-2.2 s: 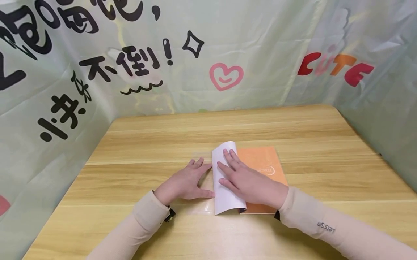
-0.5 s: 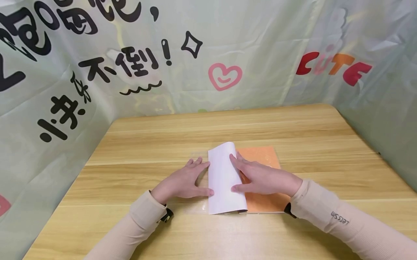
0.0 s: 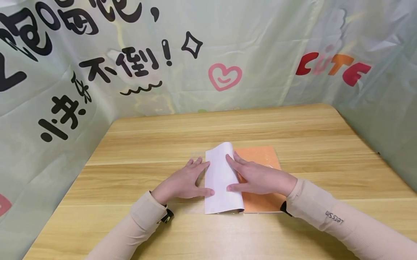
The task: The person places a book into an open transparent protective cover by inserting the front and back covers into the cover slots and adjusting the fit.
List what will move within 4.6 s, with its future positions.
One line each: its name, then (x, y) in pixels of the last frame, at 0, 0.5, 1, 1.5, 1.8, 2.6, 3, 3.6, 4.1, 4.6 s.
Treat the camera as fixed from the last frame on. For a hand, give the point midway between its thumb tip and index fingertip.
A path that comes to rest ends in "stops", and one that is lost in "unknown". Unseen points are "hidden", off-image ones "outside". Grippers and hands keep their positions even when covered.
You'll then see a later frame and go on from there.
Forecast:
paperback textbook: (244, 179) (241, 179) (240, 179) (240, 179) (240, 179) (238, 180) (238, 180) (235, 179) stops
transparent plastic book cover: (198, 196) (197, 196) (197, 196) (197, 196) (197, 196) (197, 195) (199, 192) (203, 188) (206, 184) (206, 184)
right hand: (231, 172) (227, 172) (234, 174) (236, 176) (235, 176) (233, 177) (232, 177) (228, 179) (225, 181) (225, 183)

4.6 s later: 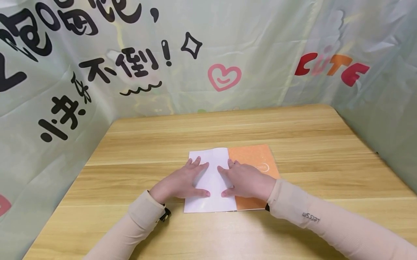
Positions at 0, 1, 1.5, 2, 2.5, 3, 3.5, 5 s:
paperback textbook: (232, 178) (233, 177) (233, 177) (233, 176) (234, 175) (235, 174) (238, 171) (226, 170)
transparent plastic book cover: (205, 184) (208, 182) (211, 184) (212, 183) (213, 183) (235, 176) (256, 168) (256, 168)
right hand: (224, 182) (251, 158) (259, 152) (261, 149) (274, 151) (279, 155) (276, 146) (240, 143)

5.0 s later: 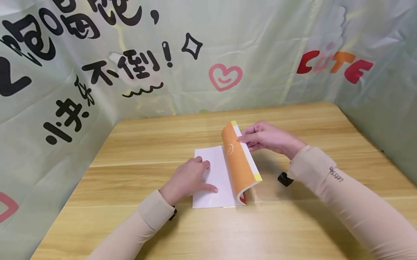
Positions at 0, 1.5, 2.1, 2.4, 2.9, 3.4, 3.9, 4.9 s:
paperback textbook: (228, 170) (219, 177) (219, 178) (218, 178) (219, 177) (217, 177) (217, 175) (219, 173)
left hand: (216, 182) (208, 164) (207, 165) (206, 166) (204, 165) (202, 170) (199, 169) (202, 157)
right hand: (241, 143) (213, 156) (209, 157) (207, 159) (206, 159) (218, 152) (228, 148) (237, 149)

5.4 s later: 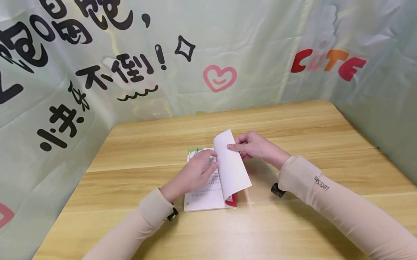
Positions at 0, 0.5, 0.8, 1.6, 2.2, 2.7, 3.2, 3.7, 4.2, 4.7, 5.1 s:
transparent plastic book cover: (259, 178) (259, 178) (259, 178) (263, 178) (268, 177) (270, 178) stops
left hand: (221, 161) (221, 158) (226, 157) (233, 163) (237, 165) (239, 165) unknown
right hand: (234, 150) (235, 153) (235, 155) (259, 161) (260, 164) (260, 165) (261, 166) (257, 169) (254, 172) stops

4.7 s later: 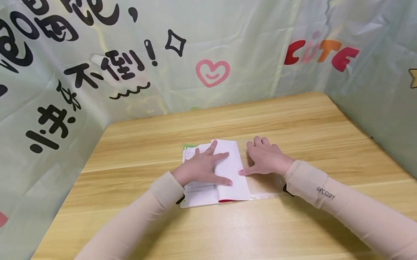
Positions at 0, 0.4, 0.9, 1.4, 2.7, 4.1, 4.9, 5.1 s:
paperback textbook: (215, 173) (215, 174) (215, 173) (215, 173) (219, 172) (223, 171) stops
left hand: (234, 168) (235, 169) (230, 165) (222, 166) (228, 162) (236, 162) (231, 165) (230, 165)

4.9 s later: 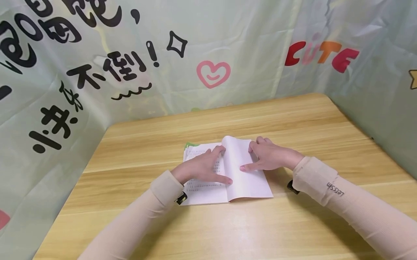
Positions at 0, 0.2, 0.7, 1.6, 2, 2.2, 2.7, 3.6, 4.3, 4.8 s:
paperback textbook: (225, 170) (225, 171) (226, 171) (228, 170) (229, 170) (228, 170) (228, 170) (228, 167) (233, 166) (247, 163)
transparent plastic book cover: (266, 173) (265, 173) (266, 173) (265, 172) (263, 170) (263, 170) (262, 168) (255, 163) (258, 159) (270, 154)
left hand: (232, 165) (231, 165) (232, 162) (238, 163) (239, 164) (239, 164) (238, 163) (234, 160) (219, 157) (219, 160)
right hand: (250, 162) (250, 162) (250, 161) (250, 162) (252, 155) (259, 143) (267, 133) (263, 147) (272, 140) (279, 132)

